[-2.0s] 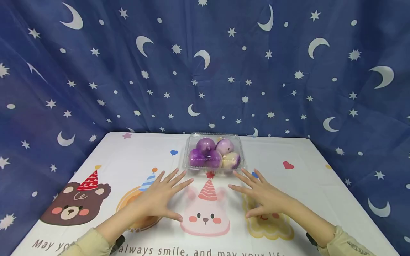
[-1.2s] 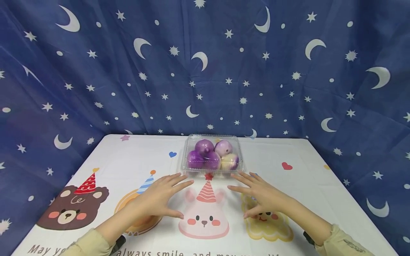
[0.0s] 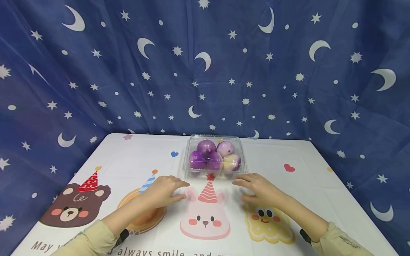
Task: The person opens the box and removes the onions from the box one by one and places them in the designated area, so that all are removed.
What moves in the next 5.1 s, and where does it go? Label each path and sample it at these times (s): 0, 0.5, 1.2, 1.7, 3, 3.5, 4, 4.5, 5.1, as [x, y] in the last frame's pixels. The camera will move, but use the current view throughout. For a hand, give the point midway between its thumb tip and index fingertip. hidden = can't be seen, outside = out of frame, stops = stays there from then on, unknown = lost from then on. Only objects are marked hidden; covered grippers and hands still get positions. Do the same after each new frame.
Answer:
left hand: [187, 191] [181, 181] [176, 172] [176, 164] [183, 165] stops
right hand: [236, 190] [231, 182] [215, 173] [201, 166] [186, 165] [185, 167] [184, 169] [189, 164] [185, 168]

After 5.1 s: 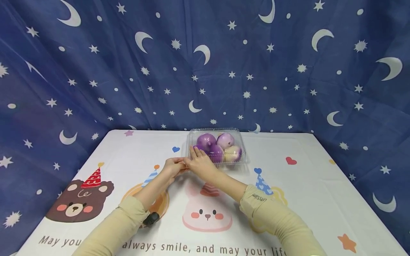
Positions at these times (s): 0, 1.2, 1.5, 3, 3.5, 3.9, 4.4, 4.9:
right hand: [186, 164] [188, 161] [188, 159] [213, 160] [233, 161] [242, 164] stops

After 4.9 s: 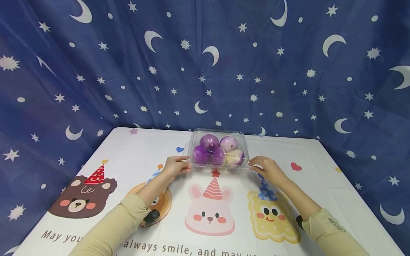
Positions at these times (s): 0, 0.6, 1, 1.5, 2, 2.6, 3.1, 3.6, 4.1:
left hand: [188, 160] [189, 163] [193, 170] [220, 173] [226, 176] [233, 173] [237, 164] stops
right hand: [249, 166] [249, 167] [250, 165] [247, 164] [246, 166] [245, 163] [244, 163] [244, 161] [248, 149]

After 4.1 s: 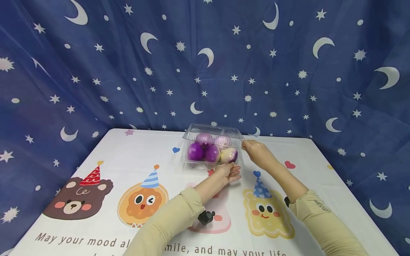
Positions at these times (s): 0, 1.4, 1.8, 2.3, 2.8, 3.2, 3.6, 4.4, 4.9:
clear plastic clamshell box: [213, 146] [216, 148] [216, 148] [215, 148] [216, 148] [216, 147] [216, 148] [219, 152] [219, 155]
left hand: [234, 163] [227, 168] [201, 157] [178, 159] [181, 160] [182, 161] [186, 163] [186, 172] [186, 175]
right hand: [243, 148] [248, 132] [249, 132] [248, 132] [249, 130] [248, 129] [248, 127] [252, 122] [252, 121]

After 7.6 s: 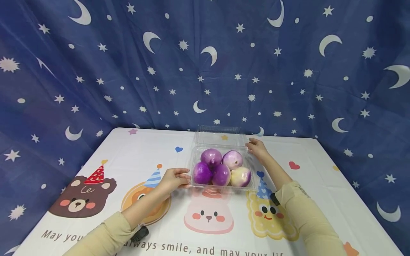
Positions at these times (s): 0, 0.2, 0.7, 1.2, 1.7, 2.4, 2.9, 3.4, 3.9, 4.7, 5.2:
pale yellow onion with purple end: [241, 176] [241, 176] [241, 176] [241, 176] [241, 176] [242, 175] [244, 167] [245, 162] [247, 159] [262, 153] [264, 150]
left hand: [188, 176] [189, 176] [189, 174] [188, 171] [194, 170] stops
right hand: [247, 141] [249, 141] [248, 143] [238, 165] [240, 176] [240, 174] [243, 166] [243, 162] [246, 160] [260, 152] [263, 149]

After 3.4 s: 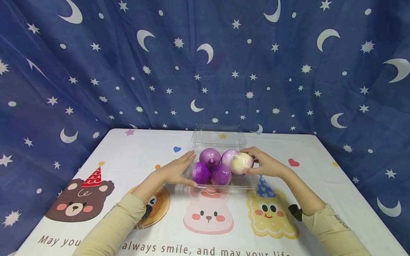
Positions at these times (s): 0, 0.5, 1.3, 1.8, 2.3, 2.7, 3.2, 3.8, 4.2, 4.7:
pale yellow onion with purple end: [242, 164] [245, 160] [259, 152] [262, 149] [259, 150] stops
right hand: [242, 161] [244, 159] [259, 151] [262, 147] [260, 148] [259, 150] [260, 149] [258, 145] [255, 142] [244, 145]

